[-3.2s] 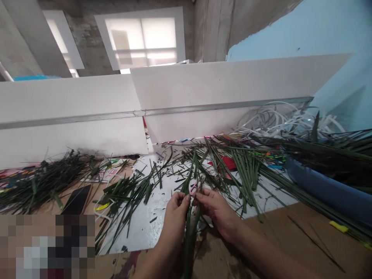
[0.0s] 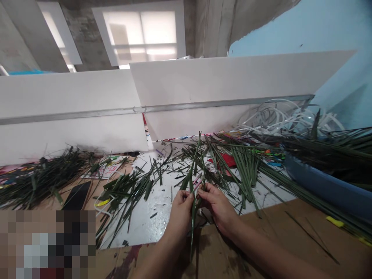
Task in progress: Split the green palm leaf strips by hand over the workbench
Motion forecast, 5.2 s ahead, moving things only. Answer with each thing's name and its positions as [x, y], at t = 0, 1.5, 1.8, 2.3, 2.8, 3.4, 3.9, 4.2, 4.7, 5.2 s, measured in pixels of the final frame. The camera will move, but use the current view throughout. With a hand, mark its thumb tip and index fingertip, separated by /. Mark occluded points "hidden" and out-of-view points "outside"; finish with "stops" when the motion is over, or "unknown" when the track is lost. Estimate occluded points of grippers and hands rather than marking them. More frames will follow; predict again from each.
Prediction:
left hand: [197, 191]/[192, 198] [195, 196]/[190, 198] [193, 199]/[193, 202] [194, 197]/[194, 198] [192, 199]/[192, 204] [194, 193]/[192, 197] [195, 194]/[191, 199] [194, 193]/[191, 198] [194, 192]/[189, 197] [197, 195]/[191, 202]
right hand: [197, 190]/[198, 190] [195, 203]/[195, 202] [196, 205]/[194, 202] [197, 201]/[194, 200] [196, 203]/[194, 204] [194, 196]/[195, 197] [195, 193]/[195, 195] stops

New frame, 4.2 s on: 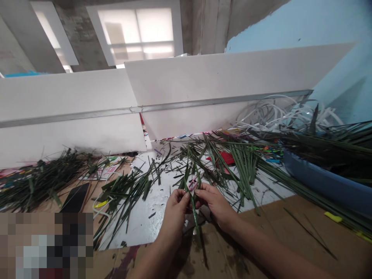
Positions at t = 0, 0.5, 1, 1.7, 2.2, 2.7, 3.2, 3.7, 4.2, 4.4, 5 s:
green palm leaf strip: [192, 201] [191, 200] [193, 199] [192, 197] [189, 195] [189, 196] [187, 194] [191, 193] [194, 195] [195, 195] [200, 193]
left hand: [192, 192]/[189, 197] [191, 192]/[187, 197] [194, 194]/[189, 202] [193, 193]/[189, 199] [189, 192]/[184, 197] [188, 190]/[184, 196] [185, 189]/[182, 193] [182, 186]/[178, 191] [196, 195]/[190, 199] [196, 195]/[191, 199] [190, 191]/[183, 197]
right hand: [193, 191]/[192, 193] [191, 194]/[190, 193] [191, 194]/[193, 192] [190, 199]/[194, 200] [188, 199]/[192, 202] [188, 202]/[195, 204] [186, 206]/[192, 208] [195, 202]/[194, 203] [190, 191]/[195, 197] [190, 193]/[196, 196] [194, 188]/[196, 193]

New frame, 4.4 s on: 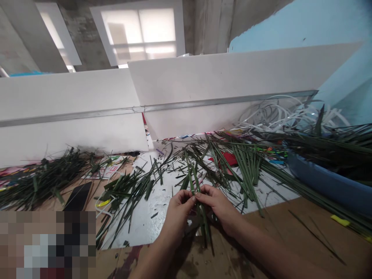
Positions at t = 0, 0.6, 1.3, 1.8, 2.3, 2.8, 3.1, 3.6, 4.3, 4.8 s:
green palm leaf strip: [198, 196] [203, 194] [207, 191] [217, 181] [222, 178] [226, 181] [205, 168] [201, 175] [200, 184] [204, 182]
left hand: [200, 196]/[193, 200] [193, 192]/[186, 197] [185, 189]/[181, 194] [172, 180]/[169, 186] [168, 179]/[167, 171] [176, 189]/[182, 174] [185, 186]/[188, 197] [196, 190]/[194, 198] [199, 195]/[193, 197] [206, 190]/[197, 192]
right hand: [193, 194]/[199, 197] [198, 189]/[199, 194] [200, 185]/[202, 192] [210, 175]/[215, 180] [221, 181]/[224, 186] [245, 191]/[246, 196] [243, 151]/[228, 159] [201, 178]/[200, 184] [202, 179]/[208, 187] [201, 184]/[202, 182]

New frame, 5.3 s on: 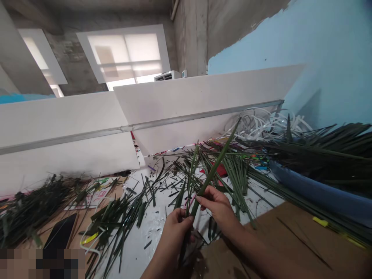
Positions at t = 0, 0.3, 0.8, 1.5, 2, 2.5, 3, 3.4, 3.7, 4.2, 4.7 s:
green palm leaf strip: [196, 203] [197, 202] [192, 209] [189, 217] [190, 213] [189, 214] [182, 214] [181, 216] [183, 213] [186, 211] [188, 212]
left hand: [198, 216]/[190, 219] [197, 223]/[192, 222] [195, 221]/[189, 221] [196, 220]/[191, 221] [199, 220]/[192, 222] [197, 220]/[192, 220] [188, 218]/[182, 212] [187, 217]/[181, 210] [189, 221]/[183, 213] [194, 220]/[188, 215] [195, 225]/[192, 215]
right hand: [197, 196]/[200, 199] [199, 192]/[203, 194] [192, 212]/[193, 205] [198, 213]/[189, 214] [191, 212]/[196, 215] [190, 214]/[196, 215] [196, 223]/[186, 220] [189, 230]/[186, 235] [188, 224]/[188, 227] [190, 215]/[193, 217] [190, 214]/[195, 216]

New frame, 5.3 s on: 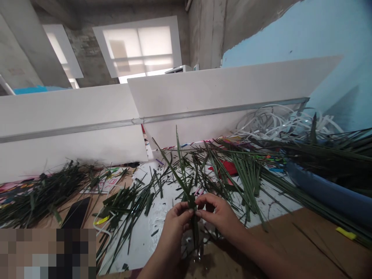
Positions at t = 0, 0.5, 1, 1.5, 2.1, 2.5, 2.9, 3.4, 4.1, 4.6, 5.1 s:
left hand: [197, 211]/[194, 205] [196, 207]/[193, 207] [195, 207]/[191, 202] [197, 214]/[193, 208] [197, 209]/[193, 213] [196, 208]/[196, 207] [202, 211]/[198, 208] [201, 209]/[199, 204] [201, 216]/[195, 206] [203, 219]/[196, 214] [202, 218]/[200, 214]
right hand: [197, 211]/[196, 206] [198, 210]/[199, 210] [197, 210]/[199, 211] [202, 199]/[202, 200] [200, 202]/[199, 201] [196, 212]/[195, 209] [198, 209]/[200, 210] [197, 207]/[200, 204] [197, 209]/[204, 213] [196, 210]/[202, 213] [197, 206]/[202, 207]

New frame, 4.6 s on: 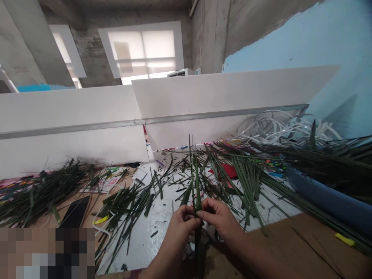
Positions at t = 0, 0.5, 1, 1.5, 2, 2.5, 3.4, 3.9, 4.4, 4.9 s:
left hand: [204, 220]/[197, 216] [203, 220]/[200, 216] [200, 213]/[196, 214] [196, 209]/[195, 209] [204, 213]/[197, 210] [202, 210]/[197, 214] [200, 214]/[195, 213] [197, 211]/[190, 210] [200, 215]/[197, 212] [203, 218]/[197, 212]
right hand: [197, 212]/[203, 215] [198, 207]/[202, 208] [201, 211]/[196, 211] [201, 212]/[194, 211] [198, 207]/[201, 212] [200, 209]/[203, 213] [201, 210]/[198, 206] [198, 218]/[197, 220] [198, 213]/[203, 211] [199, 210]/[201, 208]

